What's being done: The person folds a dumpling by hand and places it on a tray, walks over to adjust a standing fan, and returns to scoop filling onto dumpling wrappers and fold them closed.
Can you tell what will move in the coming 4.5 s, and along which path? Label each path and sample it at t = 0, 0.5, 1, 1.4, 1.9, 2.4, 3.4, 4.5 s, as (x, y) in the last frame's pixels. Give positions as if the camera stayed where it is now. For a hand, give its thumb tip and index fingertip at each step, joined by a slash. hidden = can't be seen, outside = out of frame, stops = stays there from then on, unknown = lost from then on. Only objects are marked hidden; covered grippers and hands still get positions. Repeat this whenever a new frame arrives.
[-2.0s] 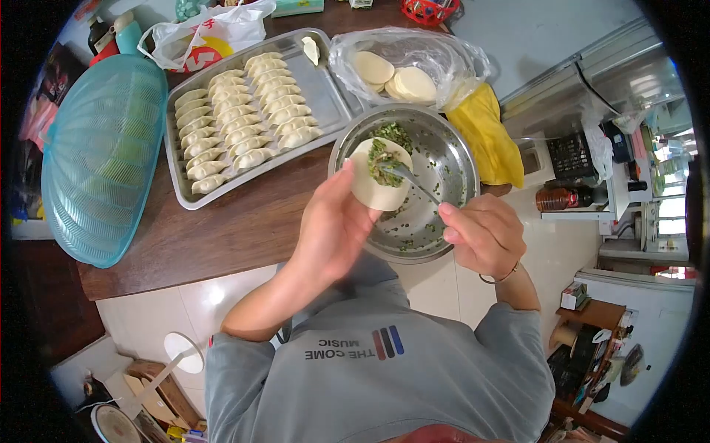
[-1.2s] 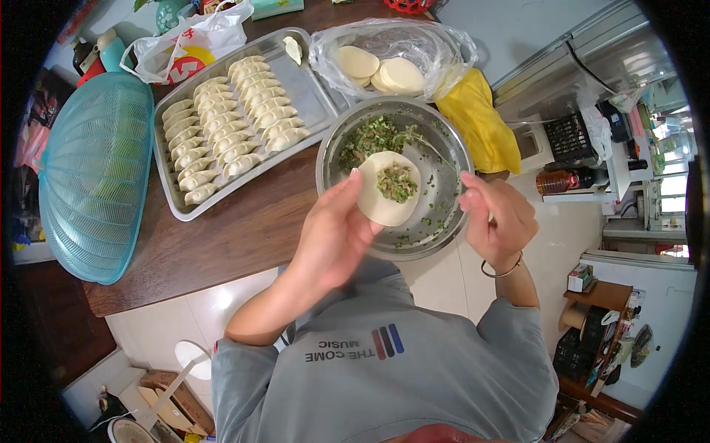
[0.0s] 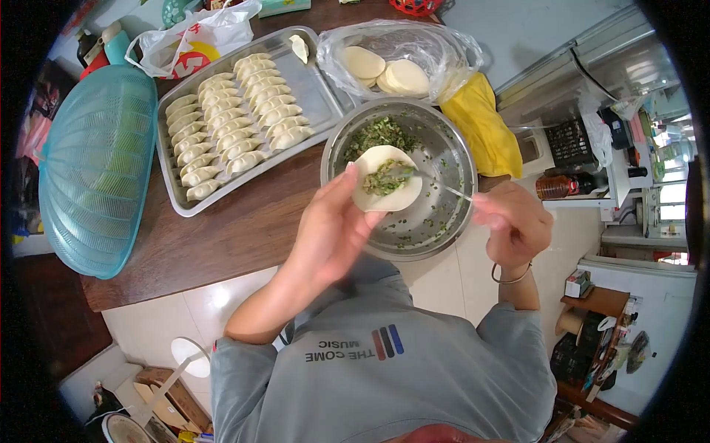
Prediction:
dumpling wrapper with filling: (386, 178) (387, 179) (389, 182) (391, 185) (373, 172) (358, 181) (372, 190) (375, 191)
metal spoon: (433, 181) (422, 190) (427, 195) (420, 200) (451, 153) (427, 147) (441, 141) (441, 141)
left hand: (349, 165)/(379, 161) (347, 164)/(378, 159) (350, 165)/(383, 164) (352, 166)/(383, 167) (348, 168)/(371, 156) (378, 213)/(361, 158) (392, 201)/(385, 175) (383, 194)/(381, 174)
right hand: (472, 214)/(468, 202) (472, 213)/(470, 201) (483, 213)/(478, 204) (462, 215)/(456, 207) (487, 177)/(482, 168) (440, 151)/(441, 150) (403, 202)/(404, 170) (405, 197)/(410, 159)

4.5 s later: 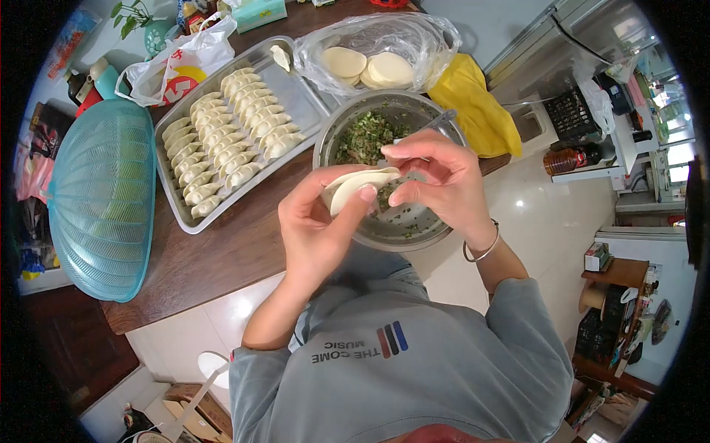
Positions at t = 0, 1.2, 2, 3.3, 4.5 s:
dumpling wrapper with filling: (359, 187) (366, 194) (361, 194) (370, 199) (374, 189)
left hand: (368, 189)/(363, 170) (374, 200)/(369, 177) (365, 199)/(363, 178) (385, 209)/(366, 162) (360, 193)/(364, 172)
right hand: (391, 190)/(389, 151) (390, 198)/(384, 167) (381, 200)/(378, 163) (389, 191)/(388, 179) (388, 187)/(386, 172)

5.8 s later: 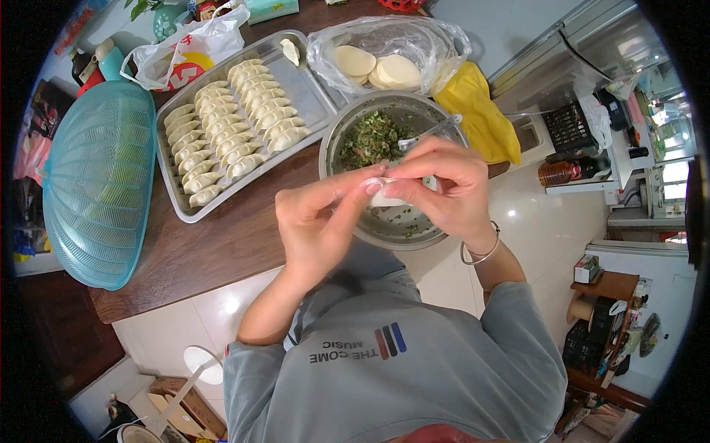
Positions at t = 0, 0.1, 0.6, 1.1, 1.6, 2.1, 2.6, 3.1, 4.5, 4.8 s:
dumpling wrapper with filling: (385, 193) (385, 193) (388, 193) (389, 192) (389, 193) (389, 186) (389, 193) (387, 182) (377, 172) (366, 174)
left hand: (373, 188)/(377, 165) (370, 185)/(373, 167) (370, 181)/(372, 165) (378, 179)/(379, 167) (375, 170)/(378, 161) (370, 169)/(377, 163) (374, 175)/(376, 168) (363, 173)/(371, 167) (381, 169)/(383, 159) (380, 171)/(378, 160)
right hand: (389, 189)/(392, 177) (387, 190)/(391, 177) (390, 186)/(390, 171) (399, 174)/(398, 168) (395, 170)/(407, 172) (405, 159)/(411, 166) (393, 169)/(404, 171) (399, 160)/(407, 164) (410, 172)/(402, 158) (403, 183)/(404, 168)

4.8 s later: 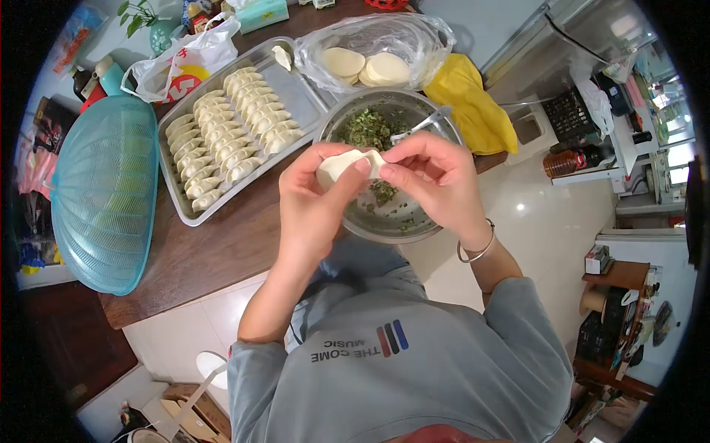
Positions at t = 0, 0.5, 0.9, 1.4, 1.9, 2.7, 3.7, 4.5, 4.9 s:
dumpling wrapper with filling: (349, 167) (353, 171) (358, 173) (346, 177) (351, 176) (355, 180) (363, 177) (373, 180) (375, 180)
left hand: (363, 164)/(361, 153) (369, 170)/(368, 159) (349, 172)/(345, 159) (348, 171)/(344, 165) (356, 175)/(356, 166) (373, 191)/(355, 151) (342, 172)/(344, 160) (358, 179)/(359, 163) (351, 175)/(351, 164)
right hand: (386, 173)/(387, 159) (385, 169)/(387, 156) (389, 171)/(390, 159) (373, 177)/(374, 165) (375, 171)/(378, 162) (378, 176)/(377, 162) (376, 177)/(367, 168) (373, 180)/(375, 158) (362, 207)/(361, 153)

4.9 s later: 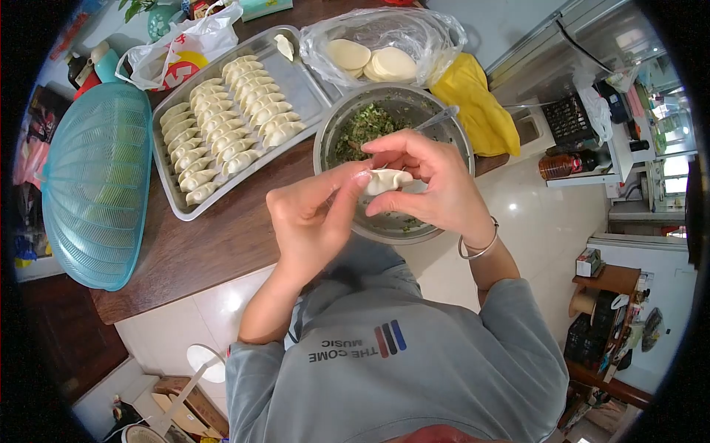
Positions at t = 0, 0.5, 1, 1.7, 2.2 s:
dumpling wrapper with filling: (385, 181) (385, 177) (392, 172) (399, 176) (404, 178)
left hand: (360, 175)/(360, 163) (359, 176)/(363, 158) (372, 179)/(378, 154) (383, 182)/(389, 161) (395, 179)/(405, 162)
right hand: (370, 209)/(371, 151) (372, 200)/(371, 147) (375, 192)/(376, 121) (378, 194)/(384, 103) (387, 188)/(386, 97)

